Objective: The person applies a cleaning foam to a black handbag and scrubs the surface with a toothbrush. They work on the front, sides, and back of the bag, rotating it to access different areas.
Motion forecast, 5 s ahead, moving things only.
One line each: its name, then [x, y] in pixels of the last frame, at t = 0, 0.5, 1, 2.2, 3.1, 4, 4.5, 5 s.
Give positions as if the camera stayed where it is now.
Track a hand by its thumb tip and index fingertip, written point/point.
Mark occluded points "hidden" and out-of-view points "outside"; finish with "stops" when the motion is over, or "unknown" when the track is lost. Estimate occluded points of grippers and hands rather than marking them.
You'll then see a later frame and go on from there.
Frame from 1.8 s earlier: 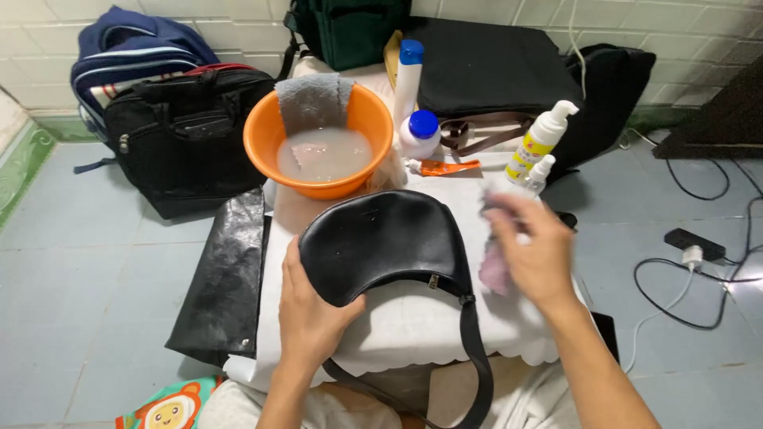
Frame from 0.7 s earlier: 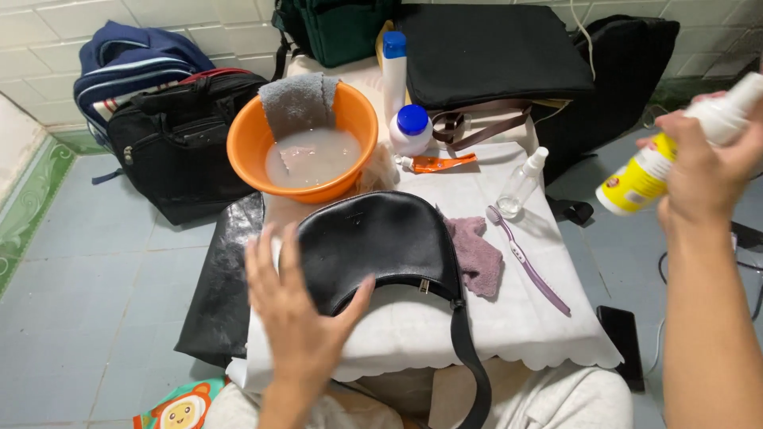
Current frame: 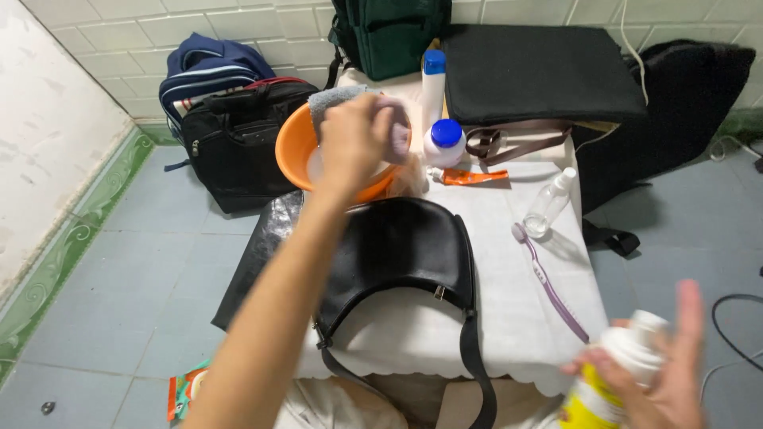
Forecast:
black leather handbag: [393, 243] [374, 246] [358, 245] [343, 256] [358, 253] [376, 251] [379, 256] [372, 265]
pink cloth: [393, 131] [341, 158] stops
white and yellow foam pump bottle: [610, 381] [473, 338] [395, 325] [440, 241] [488, 204] [500, 192] stops
purple and white toothbrush: [546, 281] [546, 281] [546, 281] [546, 281] [546, 281] [544, 280] [543, 279] [482, 289]
left hand: [386, 111]/[384, 103] [312, 257]/[287, 241] [323, 269]/[302, 255] [318, 268]/[297, 256] [323, 269]/[301, 257] [330, 268]/[304, 258] stops
right hand: [590, 355]/[693, 285] [447, 330]/[443, 247] [361, 304]/[381, 253] [406, 242]/[391, 190] [450, 187]/[465, 138] [478, 219]/[540, 162] [548, 300]/[556, 294] [482, 328]/[490, 296]

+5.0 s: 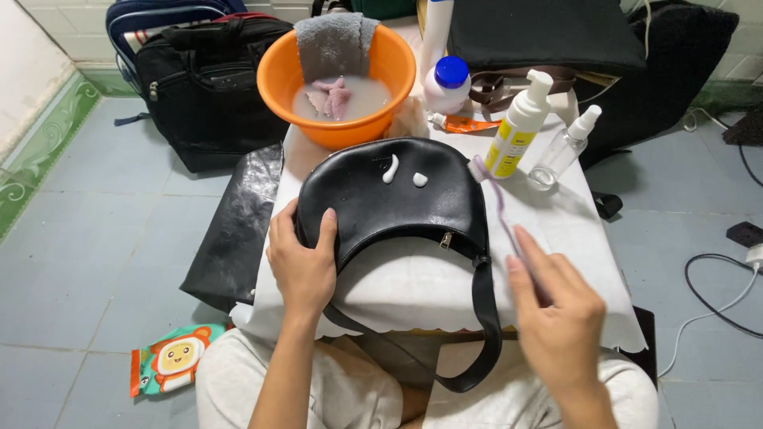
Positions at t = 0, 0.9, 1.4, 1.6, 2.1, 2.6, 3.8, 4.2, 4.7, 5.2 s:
purple and white toothbrush: [507, 226] [402, 245] [375, 274] [382, 280] [386, 255] [361, 285] [327, 267] [329, 273] [393, 270] [357, 239]
left hand: [328, 214]/[302, 202] [289, 221]/[300, 203] [274, 224]/[299, 200] [275, 224]/[301, 199] [277, 224]/[302, 202] [276, 226]/[301, 200] [254, 236]/[305, 193] [257, 236]/[306, 196] [280, 227]/[302, 199] [285, 226]/[301, 199]
right hand: [510, 266]/[518, 231] [428, 288]/[432, 245] [400, 329]/[398, 290] [400, 330]/[397, 289] [407, 302]/[404, 300] [394, 336]/[381, 292] [347, 318]/[342, 271] [355, 325]/[347, 281] [411, 329]/[408, 282] [384, 295]/[370, 245]

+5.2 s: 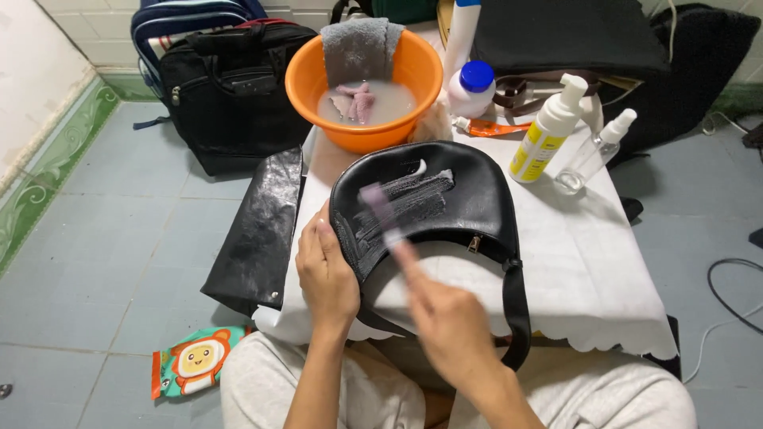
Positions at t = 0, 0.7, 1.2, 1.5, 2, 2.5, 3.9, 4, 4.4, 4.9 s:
purple and white toothbrush: [392, 237] [439, 185] [417, 177] [377, 208] [371, 240] [441, 213] [414, 254] [496, 207] [421, 273] [418, 272]
left hand: [317, 225]/[330, 198] [329, 224]/[327, 199] [328, 226]/[327, 200] [328, 225]/[328, 198] [322, 222]/[328, 197] [329, 225]/[328, 199] [335, 226]/[331, 199] [334, 229]/[330, 200] [335, 227]/[331, 199] [340, 227]/[333, 201]
right hand: [413, 294]/[398, 243] [440, 231]/[444, 192] [429, 216]/[423, 181] [410, 253]/[385, 211] [411, 288]/[382, 245] [457, 257]/[448, 214] [449, 310]/[422, 264] [501, 258]/[502, 217] [453, 333]/[434, 284] [435, 334]/[427, 285]

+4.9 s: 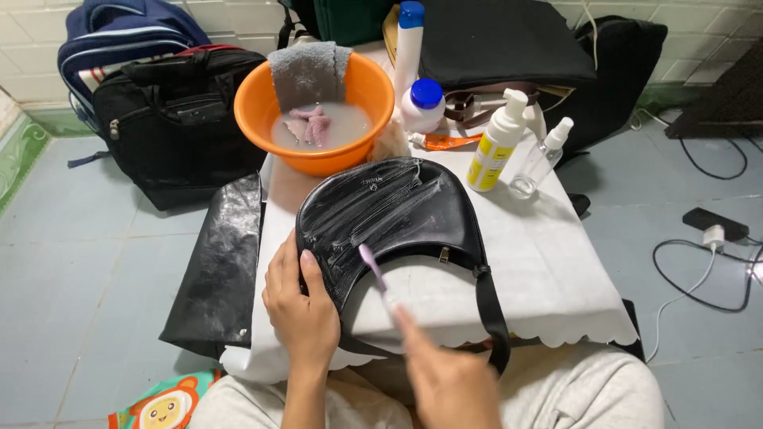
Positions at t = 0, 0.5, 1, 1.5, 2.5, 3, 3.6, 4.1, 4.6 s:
purple and white toothbrush: [389, 296] [359, 299] [384, 273] [406, 217] [508, 199] [515, 216] [519, 249] [486, 241] [419, 261]
right hand: [412, 358]/[399, 309] [393, 349]/[371, 307] [409, 328]/[392, 281] [414, 267]/[411, 222] [540, 209]/[518, 199] [546, 238]/[522, 219] [557, 276]/[534, 253] [528, 278]/[506, 245] [459, 301]/[436, 274]

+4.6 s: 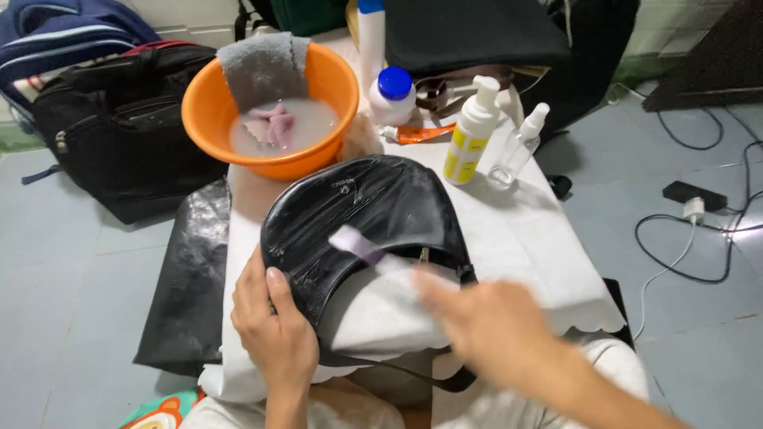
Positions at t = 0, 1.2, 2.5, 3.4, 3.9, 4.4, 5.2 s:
purple and white toothbrush: [395, 268] [333, 276] [376, 239] [348, 256] [431, 260] [329, 342] [448, 231]
right hand: [438, 309]/[414, 281] [374, 321]/[347, 282] [394, 273]/[388, 246] [374, 300]/[361, 263] [453, 297]/[444, 265] [357, 384]/[346, 352] [531, 239]/[460, 226]

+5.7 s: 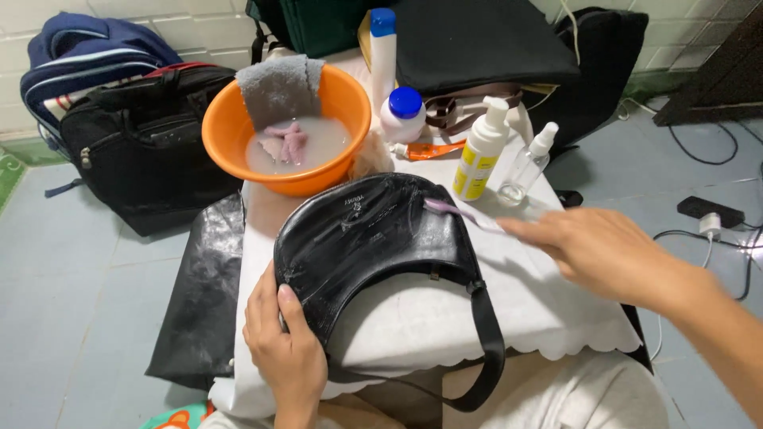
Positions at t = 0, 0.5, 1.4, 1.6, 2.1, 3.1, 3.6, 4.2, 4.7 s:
purple and white toothbrush: [484, 222] [532, 272] [467, 216] [474, 229] [509, 294] [458, 200] [487, 245] [455, 287] [346, 270]
left hand: [283, 294]/[275, 264] [283, 293]/[274, 262] [304, 290]/[277, 259] [305, 291]/[277, 260] [304, 291]/[276, 259] [304, 289]/[277, 260] [302, 291]/[277, 261] [297, 291]/[276, 261] [287, 294]/[274, 264]
right hand: [570, 248]/[498, 222] [596, 290]/[539, 268] [499, 255]/[478, 215] [506, 267]/[483, 226] [538, 343]/[521, 297] [497, 229]/[466, 200] [528, 280]/[498, 242] [465, 339]/[465, 297] [379, 332]/[351, 271]

